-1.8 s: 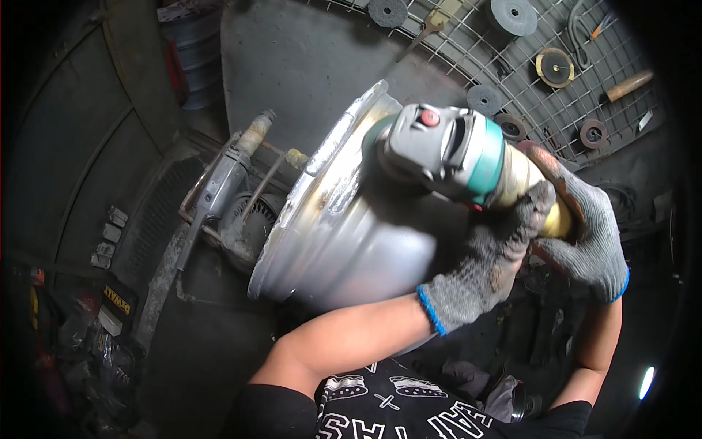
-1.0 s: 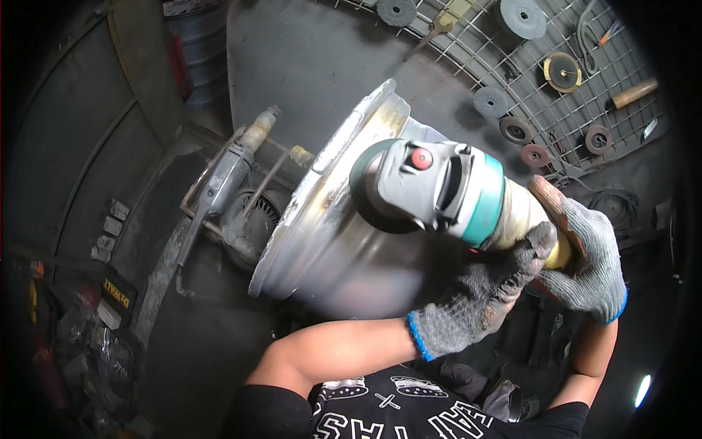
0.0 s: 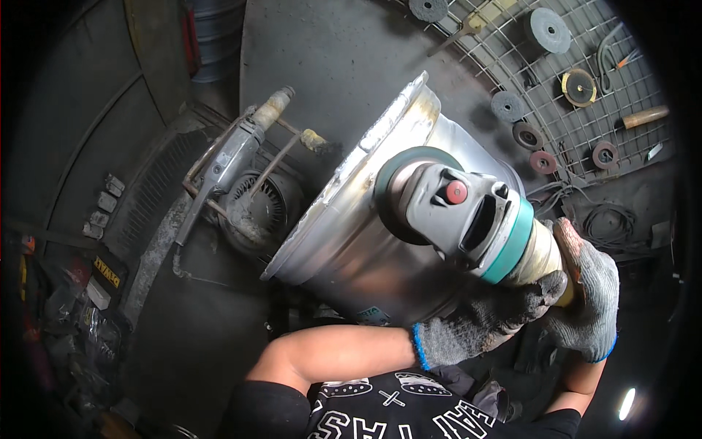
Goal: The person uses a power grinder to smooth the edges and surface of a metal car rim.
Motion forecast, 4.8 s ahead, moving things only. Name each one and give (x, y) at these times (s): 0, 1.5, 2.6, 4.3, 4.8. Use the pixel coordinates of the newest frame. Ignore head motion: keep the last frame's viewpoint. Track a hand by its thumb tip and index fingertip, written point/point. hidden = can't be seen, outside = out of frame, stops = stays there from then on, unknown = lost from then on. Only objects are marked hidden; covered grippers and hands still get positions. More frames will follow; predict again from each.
angle grinder with teal band: (491, 228) (497, 209) (536, 193) (503, 171) (507, 200)
left hand: (531, 299)/(549, 268) (538, 292)/(552, 259) (579, 275)/(581, 240) (547, 252)/(572, 224) (546, 282)/(566, 253)
right hand: (544, 293)/(562, 222) (540, 297)/(565, 222) (556, 304)/(589, 224) (555, 285)/(577, 204) (545, 306)/(585, 235)

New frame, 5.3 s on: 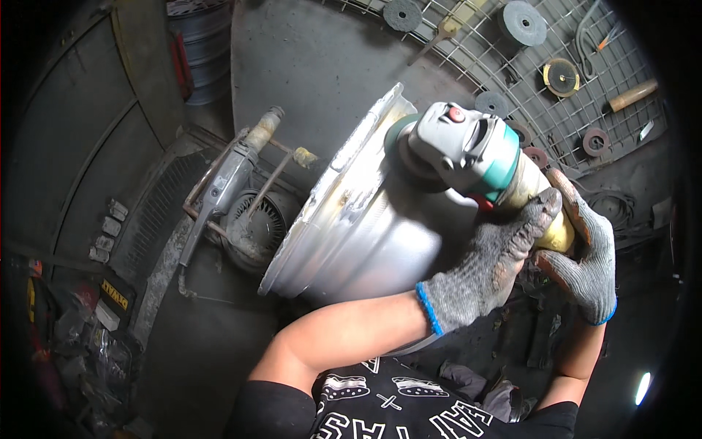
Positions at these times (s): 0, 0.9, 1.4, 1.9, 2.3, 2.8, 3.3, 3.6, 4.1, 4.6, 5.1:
angle grinder with teal band: (485, 159) (490, 152) (491, 148) (481, 142) (477, 132) (507, 134) (576, 237) (572, 296) (510, 369) (441, 360) (380, 357)
silver metal car rim: (378, 225) (378, 225) (378, 225) (378, 225) (378, 225) (378, 225) (378, 225) (378, 225) (378, 225) (396, 217) (395, 219)
left hand: (533, 244)/(554, 193) (534, 238)/(553, 181) (523, 238)/(561, 177) (524, 232)/(551, 165) (526, 226)/(548, 159) (565, 209)/(562, 195) (577, 323)/(571, 256) (506, 386)/(511, 288) (339, 429)/(383, 357) (310, 230)/(293, 206) (295, 264)/(284, 254)
right hand: (542, 264)/(554, 181) (552, 247)/(559, 165) (550, 254)/(563, 172) (550, 241)/(554, 159) (549, 230)/(552, 149) (545, 246)/(566, 177) (524, 343)/(529, 279) (490, 353)/(496, 325) (460, 383)/(440, 342) (360, 424)/(402, 339) (324, 392)/(357, 348)

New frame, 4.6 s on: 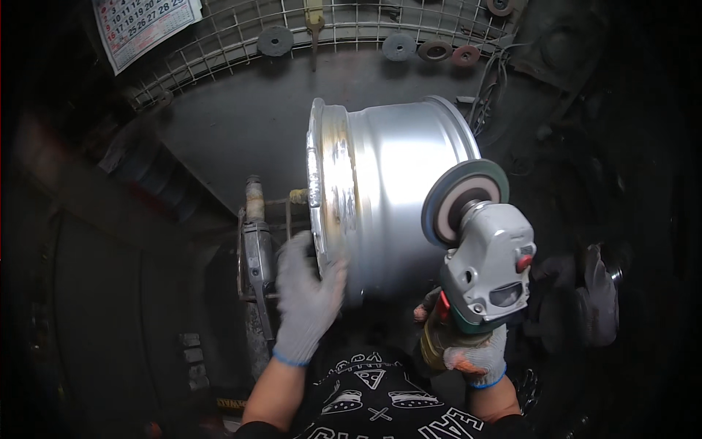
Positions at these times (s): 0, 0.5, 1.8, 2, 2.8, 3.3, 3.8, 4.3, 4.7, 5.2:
angle grinder with teal band: (485, 280) (447, 306) (414, 325) (417, 318) (429, 281) (434, 241) (447, 224) (436, 283) (431, 290) (432, 272)
silver metal car rim: (389, 198) (393, 196) (414, 198) stops
left hand: (334, 255)/(313, 247) (345, 282)/(334, 281) (416, 393)/(416, 328) (407, 356)/(418, 326) (431, 381)/(433, 307) (443, 361)/(443, 298) (440, 349)/(437, 274) (442, 374)/(453, 310) (437, 373)/(453, 320) (446, 368)/(459, 303)
right hand: (451, 364)/(450, 282) (421, 358)/(428, 310) (389, 376)/(415, 319) (388, 375)/(416, 314) (397, 347)/(426, 282) (405, 312)/(433, 253) (426, 292)/(446, 245) (423, 347)/(438, 290) (419, 353)/(435, 292) (421, 337)/(439, 277)

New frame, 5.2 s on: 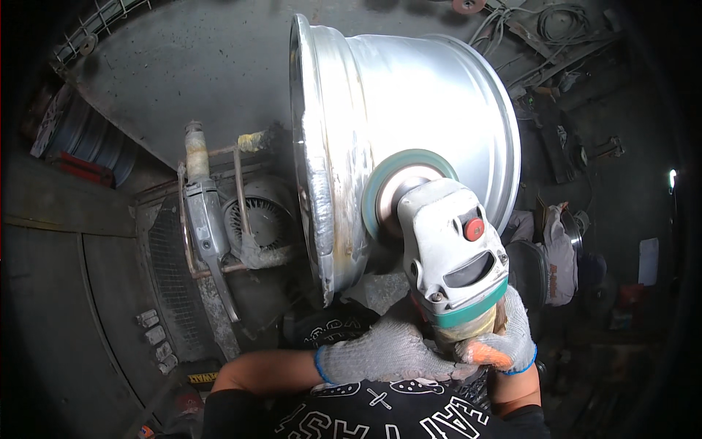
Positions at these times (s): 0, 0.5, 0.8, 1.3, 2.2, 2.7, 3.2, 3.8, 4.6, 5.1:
angle grinder with teal band: (454, 261) (466, 229) (465, 198) (461, 234) (433, 293) (424, 305) (424, 307) (434, 302) (455, 290) (428, 304)
left hand: (475, 373)/(476, 294) (485, 360)/(487, 283) (490, 346)/(493, 268) (481, 362)/(488, 287) (442, 381)/(459, 330) (431, 373)/(439, 306) (429, 373)/(442, 314) (435, 364)/(450, 319) (457, 346)/(460, 285) (427, 340)/(429, 300)
right hand: (463, 356)/(457, 265) (480, 333)/(469, 240) (489, 301)/(475, 217) (476, 337)/(469, 247) (436, 373)/(436, 295) (420, 380)/(424, 292) (422, 369)/(421, 295) (430, 366)/(435, 289) (445, 361)/(444, 278) (421, 364)/(424, 288)

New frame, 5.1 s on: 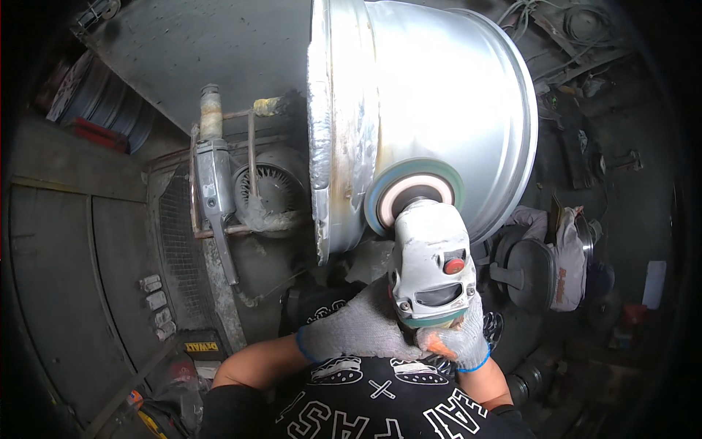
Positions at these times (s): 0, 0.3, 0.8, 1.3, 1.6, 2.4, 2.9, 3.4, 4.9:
angle grinder with teal band: (432, 277) (429, 275) (440, 263) (453, 241) (463, 220) (476, 179) (446, 239) (433, 264) (434, 263)
left hand: (428, 317)/(434, 275) (429, 328)/(447, 283) (443, 349)/(457, 279) (458, 354)/(465, 279) (467, 355)/(480, 278) (495, 325)/(499, 253) (456, 356)/(465, 281) (444, 350)/(462, 290) (442, 345)/(449, 275)
right hand: (419, 340)/(430, 259) (417, 340)/(426, 263) (432, 340)/(437, 255) (449, 330)/(451, 238) (466, 310)/(466, 220) (489, 252)/(477, 198) (452, 323)/(446, 239) (438, 338)/(437, 254) (444, 323)/(433, 258)

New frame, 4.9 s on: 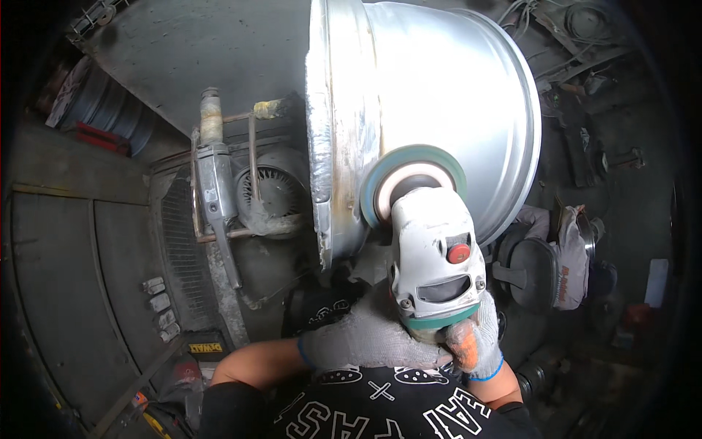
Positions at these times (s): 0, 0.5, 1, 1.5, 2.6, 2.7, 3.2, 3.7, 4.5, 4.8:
angle grinder with teal band: (437, 269) (438, 270) (441, 219) (445, 271) (432, 268) (433, 262) (447, 241) (463, 205) (475, 164) (475, 165)
left hand: (444, 350)/(451, 281) (449, 348)/(449, 275) (457, 350)/(472, 272) (432, 358)/(441, 273) (422, 354)/(434, 268) (425, 353)/(434, 266) (442, 353)/(447, 267) (462, 336)/(474, 251) (503, 305)/(492, 213) (503, 300)/(492, 207)
right hand: (446, 330)/(436, 264) (447, 327)/(439, 260) (450, 292)/(441, 240) (431, 336)/(425, 276) (418, 334)/(420, 270) (419, 333)/(419, 268) (445, 312)/(436, 252) (467, 276)/(457, 227) (489, 223)/(467, 203) (506, 222)/(477, 196)

